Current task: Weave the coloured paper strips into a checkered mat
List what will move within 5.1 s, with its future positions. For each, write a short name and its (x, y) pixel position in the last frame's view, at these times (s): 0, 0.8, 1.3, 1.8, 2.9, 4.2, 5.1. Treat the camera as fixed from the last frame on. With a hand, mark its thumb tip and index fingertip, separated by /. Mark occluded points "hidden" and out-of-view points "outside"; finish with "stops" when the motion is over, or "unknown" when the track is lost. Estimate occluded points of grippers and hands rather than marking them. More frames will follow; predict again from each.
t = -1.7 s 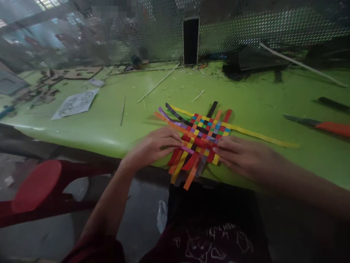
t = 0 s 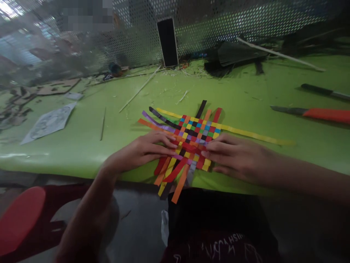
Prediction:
left hand: (166, 152)/(181, 155) (189, 177)/(200, 162) (195, 181)/(196, 155) (204, 180)/(200, 154) (204, 181)/(202, 158) (223, 177)/(213, 158) (222, 179)/(213, 158)
right hand: (213, 166)/(202, 155) (213, 173)/(201, 155) (223, 168)/(207, 155) (226, 165)/(207, 159) (208, 154)/(201, 152) (219, 147)/(209, 147) (216, 144)/(208, 147)

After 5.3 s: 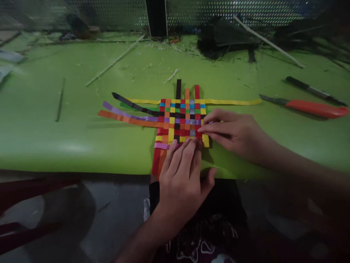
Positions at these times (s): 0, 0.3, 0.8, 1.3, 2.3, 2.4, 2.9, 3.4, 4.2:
right hand: (208, 130)/(197, 134) (206, 131)/(200, 134) (208, 129)/(198, 134) (205, 132)/(198, 138) (196, 131)/(196, 136) (195, 131)/(195, 135) (219, 135)/(199, 140) (197, 128)/(188, 133) (182, 129)/(184, 128)

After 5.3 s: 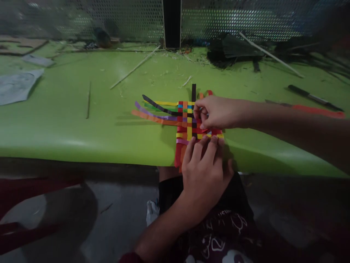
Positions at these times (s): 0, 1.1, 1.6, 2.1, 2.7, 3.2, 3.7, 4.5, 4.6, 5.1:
left hand: (228, 157)/(224, 140) (227, 156)/(223, 139) (228, 156)/(224, 140) (228, 156)/(224, 140) (227, 156)/(223, 143) (227, 158)/(225, 142) (204, 152)/(207, 141) (197, 152)/(193, 143) (197, 151)/(194, 140) (196, 147)/(190, 132)
right hand: (203, 126)/(197, 123) (209, 127)/(200, 129) (200, 129)/(197, 127) (205, 130)/(201, 127) (201, 130)/(201, 128) (231, 136)/(212, 136) (231, 134)/(214, 130) (197, 125)/(196, 126) (196, 125)/(195, 125) (195, 125)/(193, 124)

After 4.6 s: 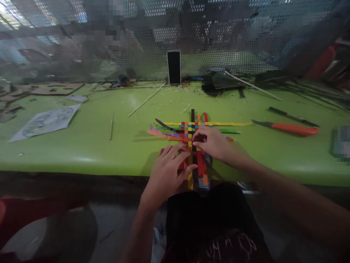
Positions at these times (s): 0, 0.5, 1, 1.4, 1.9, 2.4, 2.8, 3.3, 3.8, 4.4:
multicoloured woven paper strip mat: (196, 139) (195, 139) (195, 139) (196, 140) (196, 140) (197, 139) (197, 139) (197, 140) (198, 147) (202, 148)
left hand: (195, 163)/(193, 154) (194, 160)/(189, 148) (191, 156)/(189, 149) (187, 154)/(189, 148) (186, 154)/(188, 150) (187, 153)/(188, 150) (187, 153)/(188, 151) (190, 157)/(188, 148) (179, 170)/(188, 160) (186, 169)/(191, 163)
right hand: (195, 142)/(194, 142) (193, 142)/(192, 141) (194, 142)/(190, 140) (192, 141)/(189, 140) (195, 142)/(193, 141) (192, 143)/(190, 141) (191, 144)/(191, 142) (193, 144)/(191, 142) (222, 153)/(206, 151) (220, 169)/(210, 163)

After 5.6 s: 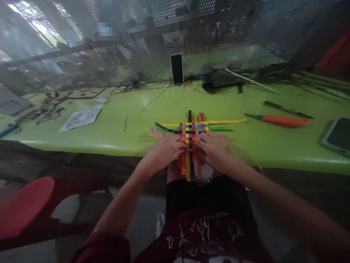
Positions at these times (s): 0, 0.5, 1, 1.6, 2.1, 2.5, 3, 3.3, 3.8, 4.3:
multicoloured woven paper strip mat: (194, 137) (194, 136) (195, 131) (208, 106) (201, 127) (201, 135) (202, 141) stops
left hand: (186, 149)/(186, 151) (184, 148)/(186, 149) (176, 142)/(186, 137) (188, 95)/(186, 95) (193, 108)/(190, 110) (190, 121)/(190, 114) (187, 130)/(188, 113) (183, 130)/(185, 120) (183, 130)/(186, 124) (185, 129)/(184, 132)
right hand: (197, 150)/(197, 147) (196, 150)/(191, 149) (197, 139)/(192, 139) (197, 89)/(203, 94) unknown

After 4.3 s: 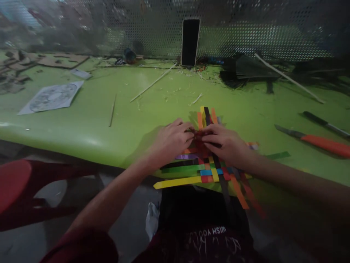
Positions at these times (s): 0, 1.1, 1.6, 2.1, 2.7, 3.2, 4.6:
multicoloured woven paper strip mat: (216, 155) (214, 156) (214, 156) (216, 156) (217, 156) (217, 157) (209, 141)
left hand: (194, 138)/(191, 140) (195, 140)/(194, 142) (193, 137)/(192, 143) (189, 135)/(198, 137) (190, 138)/(203, 121) (193, 142)/(203, 129) (209, 176)/(217, 166)
right hand: (204, 142)/(197, 144) (205, 144)/(198, 148) (205, 140)/(199, 142) (201, 129)/(202, 131) (201, 127)/(200, 128) (213, 154)/(207, 145) (237, 149)/(224, 145)

